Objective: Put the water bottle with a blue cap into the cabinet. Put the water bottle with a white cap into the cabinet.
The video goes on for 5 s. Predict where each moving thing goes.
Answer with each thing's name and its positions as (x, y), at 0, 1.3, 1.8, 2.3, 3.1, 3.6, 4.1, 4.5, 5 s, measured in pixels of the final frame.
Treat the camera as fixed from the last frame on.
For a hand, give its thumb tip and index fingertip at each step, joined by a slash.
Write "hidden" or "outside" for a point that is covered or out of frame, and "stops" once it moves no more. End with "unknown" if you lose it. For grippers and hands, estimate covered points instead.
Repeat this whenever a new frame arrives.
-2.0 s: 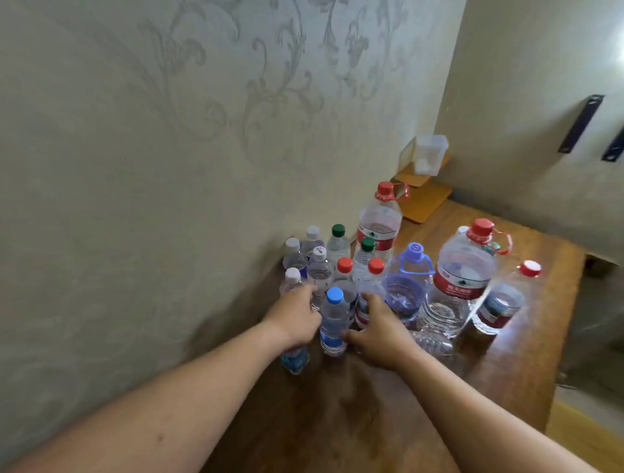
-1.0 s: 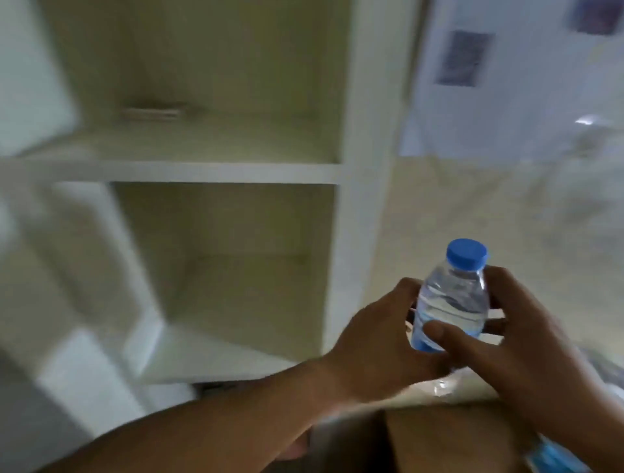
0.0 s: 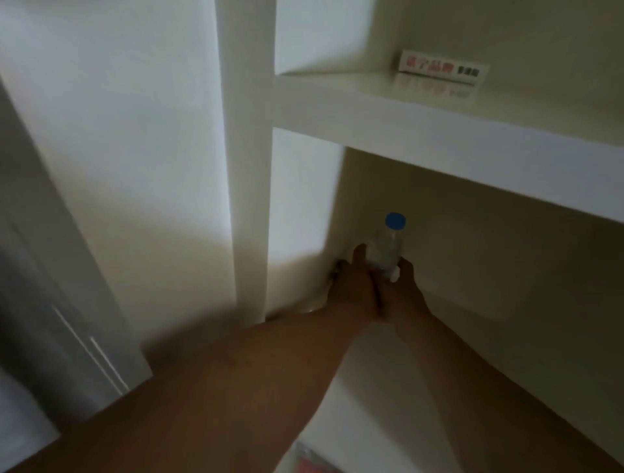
water bottle with dark blue cap and blue label: (386, 252) hidden hidden hidden (373, 236) stops
white-capped bottle with red and white label: hidden hidden hidden hidden hidden (420, 329) (410, 267) (404, 246) (404, 246)

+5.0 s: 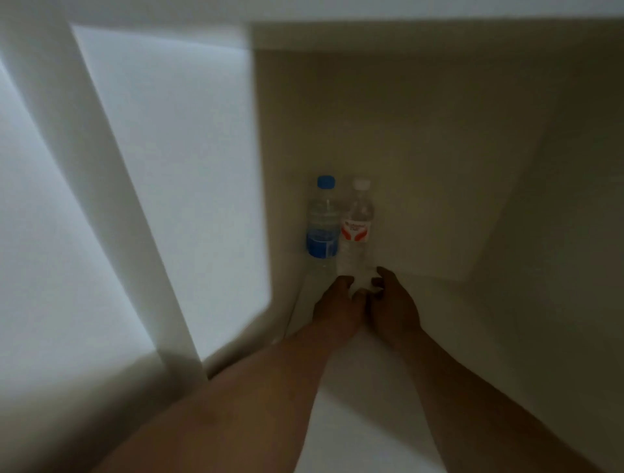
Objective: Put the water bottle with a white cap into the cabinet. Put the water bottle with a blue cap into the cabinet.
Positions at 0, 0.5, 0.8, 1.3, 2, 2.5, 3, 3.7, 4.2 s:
short bottle with light blue cap and blue label: outside outside outside outside outside outside outside (441, 395) (406, 305)
left hand: (364, 290)/(352, 278) outside outside unknown
right hand: (367, 297)/(375, 272) outside unknown

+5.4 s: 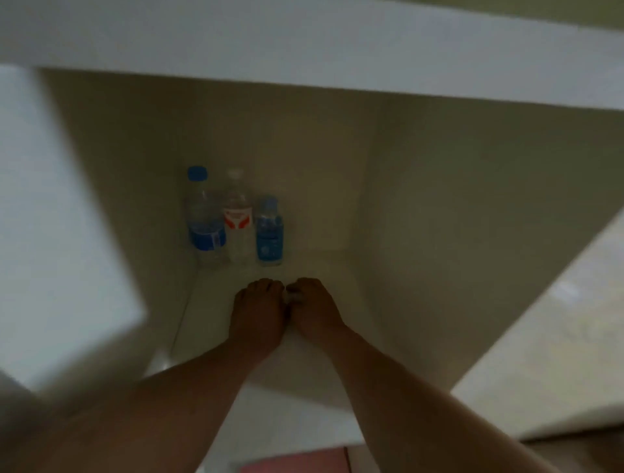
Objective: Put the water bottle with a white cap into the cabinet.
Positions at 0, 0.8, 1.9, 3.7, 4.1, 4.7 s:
clear pinkish bottle with white cap: outside outside outside (308, 232) (306, 225) (302, 215)
left hand: (280, 307)/(279, 303) outside outside (316, 273)/(304, 257) unknown
right hand: (298, 307)/(294, 292) outside outside unknown

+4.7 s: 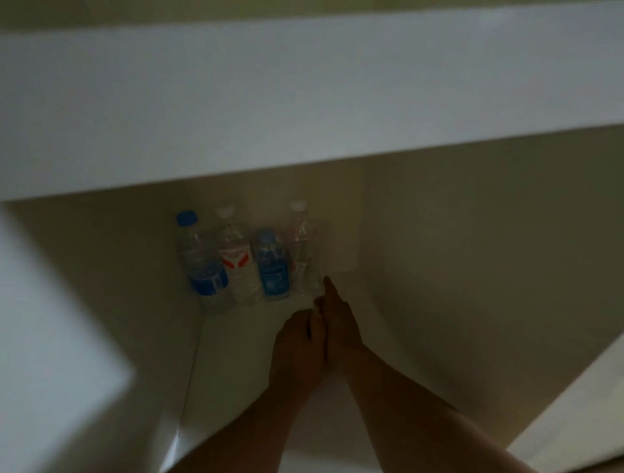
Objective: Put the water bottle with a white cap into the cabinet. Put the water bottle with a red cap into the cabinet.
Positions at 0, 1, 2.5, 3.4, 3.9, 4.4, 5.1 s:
red-capped bottle with scenic label: outside outside outside (338, 325) (341, 267) (334, 241) (334, 248)
left hand: (319, 313)/(324, 331) outside outside (376, 379)/(341, 329) (362, 293)/(336, 280) (355, 279)/(344, 268) (333, 279)/(336, 269)
right hand: (317, 289)/(313, 287) outside outside (323, 406)/(347, 386) (342, 316)/(353, 296) (331, 281)/(343, 272) (322, 289)/(341, 280)

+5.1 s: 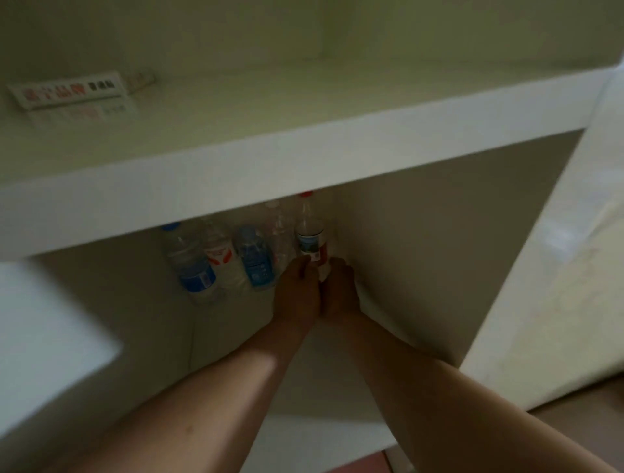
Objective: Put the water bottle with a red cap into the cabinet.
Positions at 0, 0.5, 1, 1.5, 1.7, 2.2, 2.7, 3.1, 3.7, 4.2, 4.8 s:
red-capped bottle with red and white label: hidden outside outside outside outside outside (338, 417) (231, 329) (191, 288) (183, 285) (184, 284)
left hand: (310, 266)/(313, 257) (513, 437)/(514, 441) outside outside outside outside (384, 472)/(338, 407) (252, 357)/(228, 335) (226, 315)/(210, 312) (221, 323)/(212, 317) (382, 380)/(385, 414)
right hand: (302, 276)/(320, 266) (506, 461)/(521, 461) outside outside outside outside (376, 465)/(356, 393) (247, 391)/(250, 361) (203, 316)/(213, 308) (205, 333)/(218, 312) (378, 413)/(421, 430)

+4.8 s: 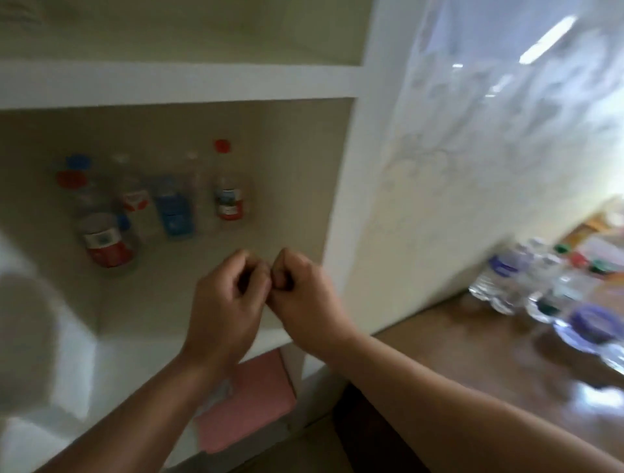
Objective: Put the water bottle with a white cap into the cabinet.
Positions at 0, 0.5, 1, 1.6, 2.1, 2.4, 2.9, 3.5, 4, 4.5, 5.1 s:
bottle with printed white cap and white label: (528, 282) (528, 282) (528, 282) (529, 278) (544, 303) (533, 314) (309, 317) (174, 240) (137, 220) (135, 216) (135, 211)
left hand: (265, 267)/(266, 288) (454, 333)/(435, 335) (500, 308)/(500, 303) (521, 294)/(515, 280) (534, 316)/(538, 289) (529, 340)/(526, 302) (315, 343)/(305, 292) (188, 249)/(164, 233) (159, 254)/(128, 237) (161, 248)/(138, 243) (229, 265)/(222, 280)
right hand: (263, 294)/(286, 291) (496, 381)/(513, 381) (528, 354)/(542, 351) (517, 278)/(535, 272) (528, 304)/(538, 301) (510, 332)/(525, 316) (305, 346)/(309, 305) (190, 292)/(191, 265) (142, 254)/(159, 245) (160, 260)/(166, 253) (239, 285)/(257, 281)

